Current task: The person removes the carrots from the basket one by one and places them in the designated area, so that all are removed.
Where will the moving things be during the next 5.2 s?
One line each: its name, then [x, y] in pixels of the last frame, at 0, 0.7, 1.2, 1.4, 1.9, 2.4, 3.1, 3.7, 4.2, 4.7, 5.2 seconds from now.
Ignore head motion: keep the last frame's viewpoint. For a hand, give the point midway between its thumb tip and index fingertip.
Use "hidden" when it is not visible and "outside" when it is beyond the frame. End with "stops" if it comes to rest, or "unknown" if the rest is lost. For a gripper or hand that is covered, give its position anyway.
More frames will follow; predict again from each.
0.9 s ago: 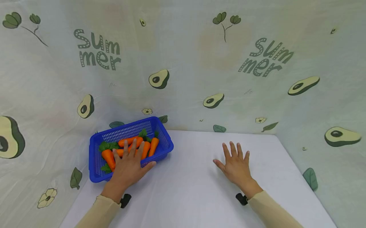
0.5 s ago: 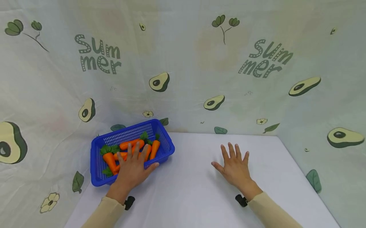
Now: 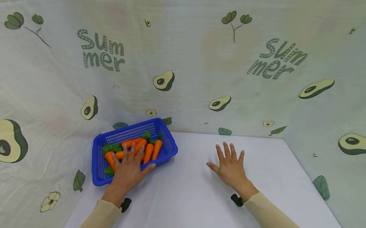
blue plastic basket: [134, 151] [134, 151] [135, 149] [134, 150] [148, 149] [166, 149] [188, 153] stops
left hand: [147, 156] [121, 158] [102, 167] [102, 167] [116, 164] [136, 160] [159, 161] stops
right hand: [214, 156] [187, 147] [166, 148] unknown

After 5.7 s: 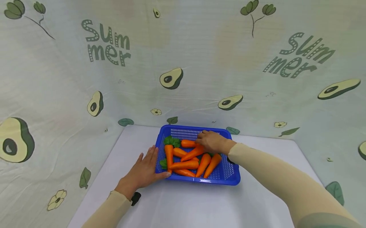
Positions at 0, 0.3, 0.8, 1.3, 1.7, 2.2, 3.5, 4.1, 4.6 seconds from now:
orange toy carrot: [194, 153] [194, 152] [194, 153] [194, 151] [195, 147] [196, 144] [206, 147] [218, 149] [225, 149]
right hand: [200, 148] [199, 150] [199, 150] [201, 150] [202, 146] [203, 144] [214, 146] [222, 147] [228, 142]

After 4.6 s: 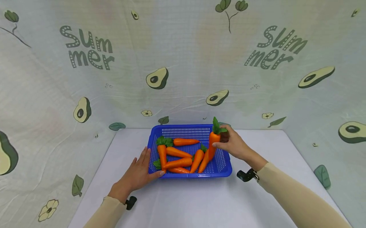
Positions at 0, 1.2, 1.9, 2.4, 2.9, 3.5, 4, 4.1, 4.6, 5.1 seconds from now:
orange toy carrot: [213, 143] [241, 141] [235, 149] [233, 149] [234, 149] [232, 149] [229, 149] [230, 149] [231, 147] [225, 153]
right hand: [216, 137] [241, 134] [235, 144] [234, 144] [236, 144] [236, 143] [235, 144] [234, 144] [233, 145] [235, 140]

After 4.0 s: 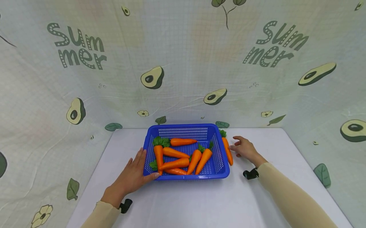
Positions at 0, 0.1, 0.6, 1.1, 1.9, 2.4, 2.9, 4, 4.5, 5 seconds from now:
right hand: [233, 144] [232, 144] [232, 145] [234, 140] [193, 147] [193, 155] [195, 159] [198, 155] [199, 157] [199, 153]

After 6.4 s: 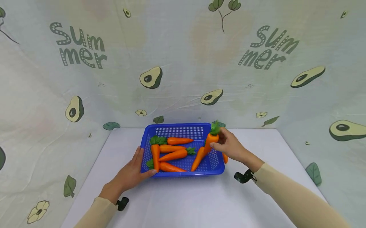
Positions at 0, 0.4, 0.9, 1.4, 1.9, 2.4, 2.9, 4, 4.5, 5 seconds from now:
orange toy carrot: [209, 143] [228, 140] [238, 144] [235, 145] [233, 146] [230, 145] [227, 145] stops
right hand: [213, 140] [229, 130] [239, 137] [235, 140] [234, 143] [234, 141] [237, 134] [179, 152] [181, 154] [179, 155]

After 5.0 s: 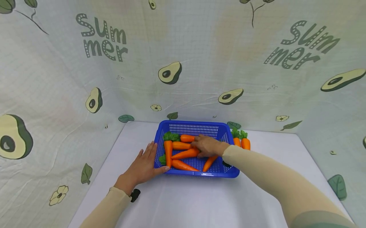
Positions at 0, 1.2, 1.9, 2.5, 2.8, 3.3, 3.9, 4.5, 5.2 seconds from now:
orange toy carrot: [188, 153] [205, 136] [220, 134] [226, 135] [228, 136] [238, 136] [253, 142] [261, 150] [258, 152]
right hand: [193, 154] [213, 136] [222, 135] [228, 131] [232, 130] [240, 126] [257, 128] [263, 143] [260, 146]

